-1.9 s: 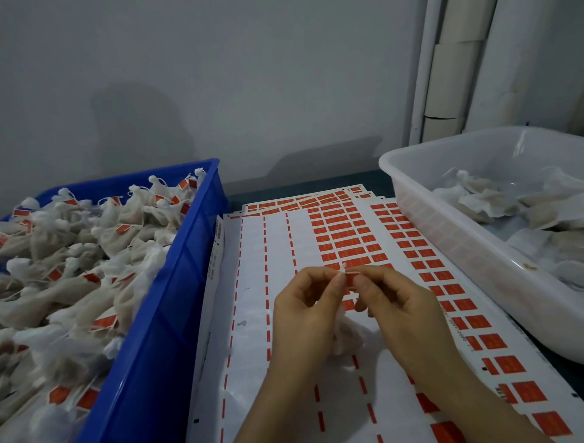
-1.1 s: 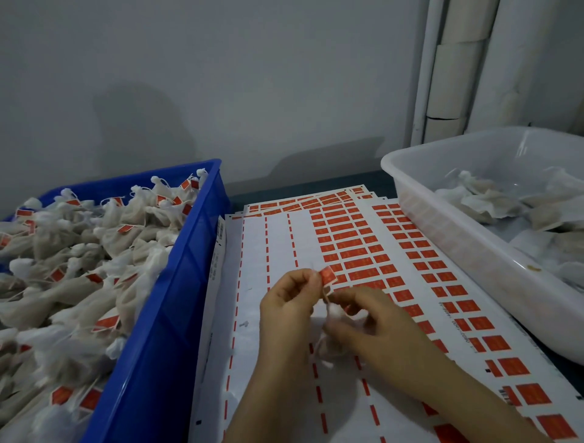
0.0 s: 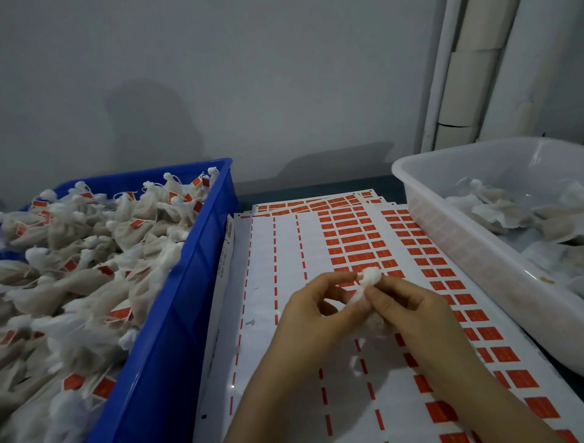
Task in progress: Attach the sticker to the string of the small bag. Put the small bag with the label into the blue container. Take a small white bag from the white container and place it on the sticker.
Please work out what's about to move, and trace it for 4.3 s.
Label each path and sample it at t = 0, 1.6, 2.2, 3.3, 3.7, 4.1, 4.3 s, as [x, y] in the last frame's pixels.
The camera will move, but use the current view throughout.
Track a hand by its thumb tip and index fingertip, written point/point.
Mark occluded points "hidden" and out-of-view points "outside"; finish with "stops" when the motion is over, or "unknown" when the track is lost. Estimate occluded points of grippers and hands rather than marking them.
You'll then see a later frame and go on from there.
sheet of red stickers: [324, 318] [324, 318] [332, 313] [339, 311] [335, 310] stops
left hand: [375, 291]/[365, 271] [234, 223]/[220, 221] [398, 333]/[351, 286] [397, 318]/[360, 280] stops
right hand: [364, 286]/[372, 276] [351, 299]/[345, 304] [358, 292]/[353, 292] outside/[578, 308] [550, 314]/[526, 300] [553, 310]/outside [576, 315]/outside

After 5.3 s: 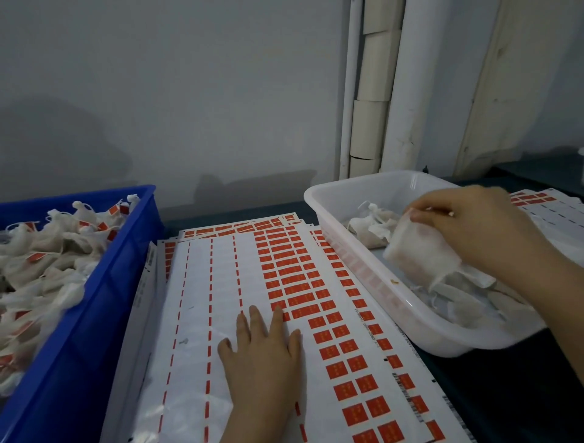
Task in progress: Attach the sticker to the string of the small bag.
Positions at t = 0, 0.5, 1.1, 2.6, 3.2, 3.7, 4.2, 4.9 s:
small white drawstring bag: [422, 251] [278, 290] [258, 306] [244, 303] [257, 321] [243, 327] [246, 320] [238, 311]
left hand: [304, 328]/[274, 298] [252, 267]/[284, 265] [263, 291]/[264, 285] [244, 298]/[256, 306] [229, 277]/[262, 304] [254, 300]/[254, 301] [255, 310]/[248, 290] [229, 296]/[237, 308]
right hand: [411, 206]/[399, 206] [259, 253]/[244, 249] [281, 269]/[277, 274] [267, 280]/[267, 275] [244, 308]/[255, 310] [247, 326]/[246, 322] [248, 323]/[253, 328] [241, 336]/[246, 318]

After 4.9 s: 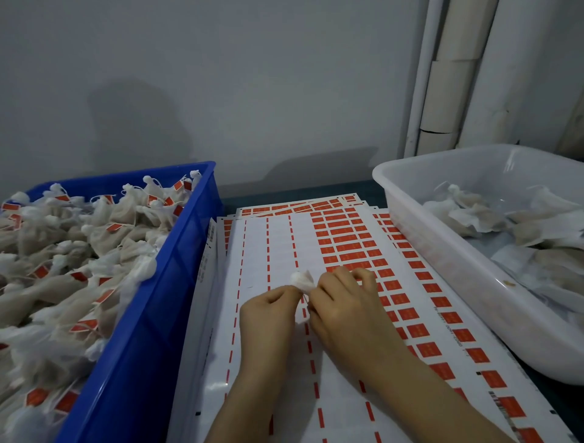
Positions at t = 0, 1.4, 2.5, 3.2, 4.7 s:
small white drawstring bag: [303, 297] [323, 312] [315, 313] [326, 309] [338, 343]
left hand: [293, 281]/[303, 295] [325, 281]/[326, 281] [303, 268]/[313, 272] [321, 270]/[332, 270] [334, 284]/[353, 301]
right hand: [305, 324]/[311, 306] [325, 283]/[327, 274] [318, 282]/[319, 283] [332, 270]/[322, 277] [330, 273]/[324, 278]

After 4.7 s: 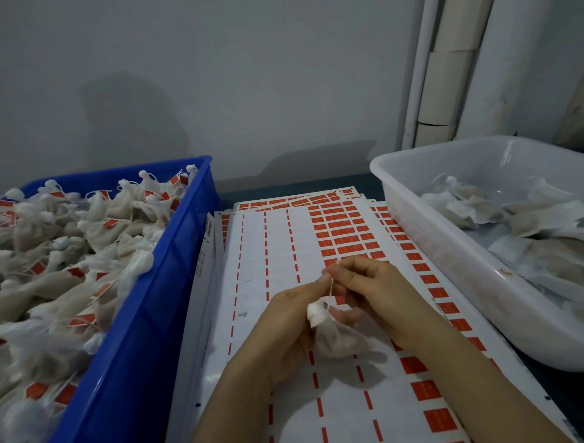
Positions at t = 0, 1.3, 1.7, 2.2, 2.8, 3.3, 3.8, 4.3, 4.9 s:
small white drawstring bag: [336, 334] [306, 343] [307, 344] stops
sheet of red stickers: [315, 309] [315, 309] [303, 307] stops
left hand: [332, 276]/[351, 293] [304, 275]/[313, 287] [311, 280]/[317, 291] [311, 278]/[320, 287] [307, 276]/[314, 286] [306, 277]/[313, 287] stops
right hand: [327, 265]/[321, 270] [322, 307]/[321, 288] [324, 308]/[324, 284] [325, 302]/[323, 292] [323, 303]/[322, 287] [328, 296]/[326, 286] [319, 303]/[326, 294] [318, 301]/[323, 292] [317, 305]/[317, 292]

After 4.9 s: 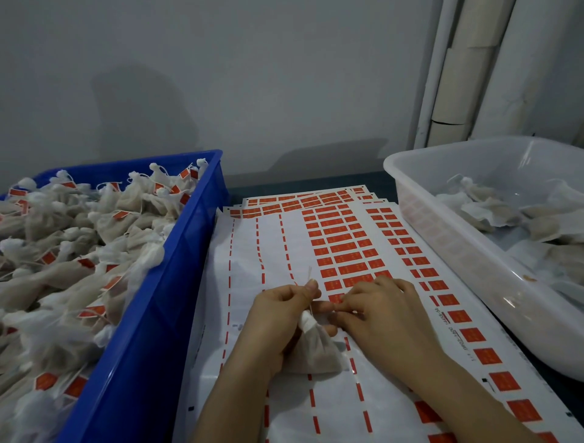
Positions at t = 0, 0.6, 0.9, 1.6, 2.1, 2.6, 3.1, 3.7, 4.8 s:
small white drawstring bag: [314, 348] [314, 349] [317, 351] [318, 357] [312, 359] [311, 359] [313, 359] [309, 360] [324, 367]
left hand: [315, 278]/[321, 290] [314, 279]/[320, 290] [318, 283]/[321, 297] [318, 292]/[317, 311] [317, 291]/[317, 309] [317, 292]/[316, 310] [317, 292]/[317, 308] [314, 289]/[316, 304] [339, 318]/[340, 294]
right hand: [327, 305]/[327, 292] [335, 298]/[334, 288] [328, 304]/[333, 294] [331, 304]/[336, 294] [332, 302]/[336, 294] [332, 303]/[336, 294] [331, 298]/[338, 297] [321, 323]/[347, 260] [337, 318]/[350, 277]

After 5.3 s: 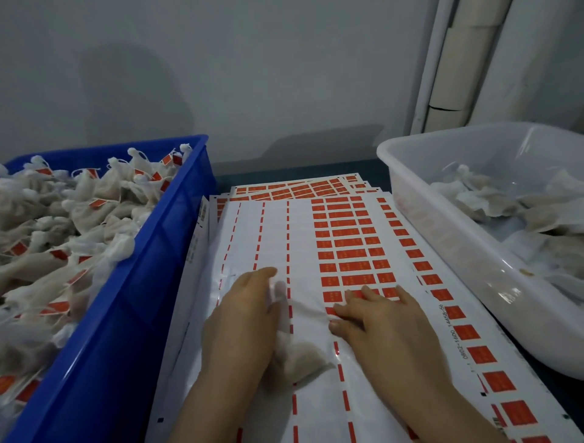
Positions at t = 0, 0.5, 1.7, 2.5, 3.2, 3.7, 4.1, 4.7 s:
small white drawstring bag: [297, 358] [317, 375] [317, 375] [317, 375] [317, 375] [325, 393] [320, 383] [338, 388]
red label sticker: hidden [341, 306] [347, 305] [345, 309] [345, 290] [360, 258] [374, 250] [371, 249]
left hand: [284, 289]/[271, 254] [324, 306]/[333, 291] [343, 302]/[346, 278] [333, 302]/[340, 287] [324, 271]/[324, 259] [331, 332]/[317, 335] [312, 297]/[290, 292] [341, 304]/[302, 315]
right hand: [323, 310]/[326, 289] [329, 306]/[331, 296] [324, 303]/[336, 281] [332, 304]/[336, 285] [343, 289]/[345, 280] [370, 263]/[365, 263] [364, 255]/[385, 240] [375, 250]/[376, 247]

